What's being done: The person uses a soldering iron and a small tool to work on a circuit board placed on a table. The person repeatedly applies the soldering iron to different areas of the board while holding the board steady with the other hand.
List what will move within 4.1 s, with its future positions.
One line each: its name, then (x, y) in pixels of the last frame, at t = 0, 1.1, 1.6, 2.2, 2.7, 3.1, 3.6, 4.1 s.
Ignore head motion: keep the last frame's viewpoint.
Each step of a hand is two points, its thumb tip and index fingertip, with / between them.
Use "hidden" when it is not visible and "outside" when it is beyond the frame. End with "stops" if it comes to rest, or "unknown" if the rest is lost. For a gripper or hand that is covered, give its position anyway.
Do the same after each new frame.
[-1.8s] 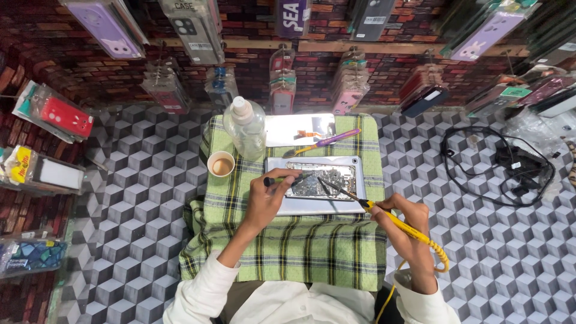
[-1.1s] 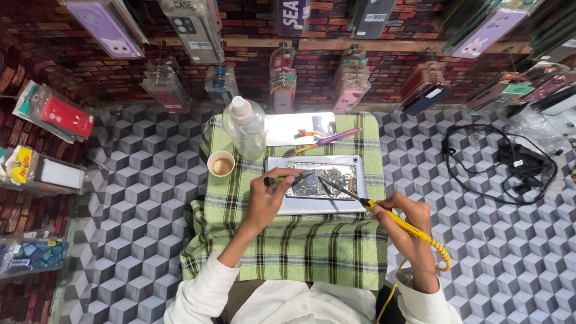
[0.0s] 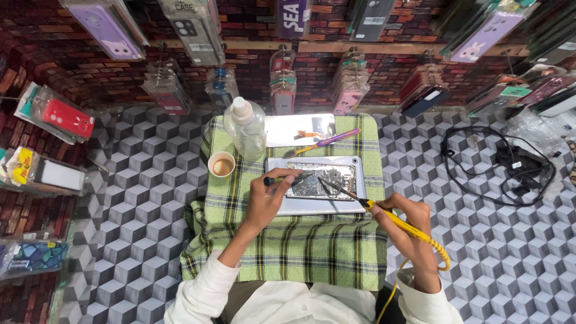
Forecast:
yellow soldering iron: (382, 212) (387, 207) (387, 207) (387, 207) (394, 197) (410, 165) (399, 144) (394, 143)
right hand: (376, 208)/(380, 209) (381, 205)/(386, 202) (381, 205)/(385, 202) (382, 204)/(387, 202) (392, 195)/(393, 193) (415, 164)/(414, 165) (413, 144)/(405, 141) (399, 141)/(393, 139)

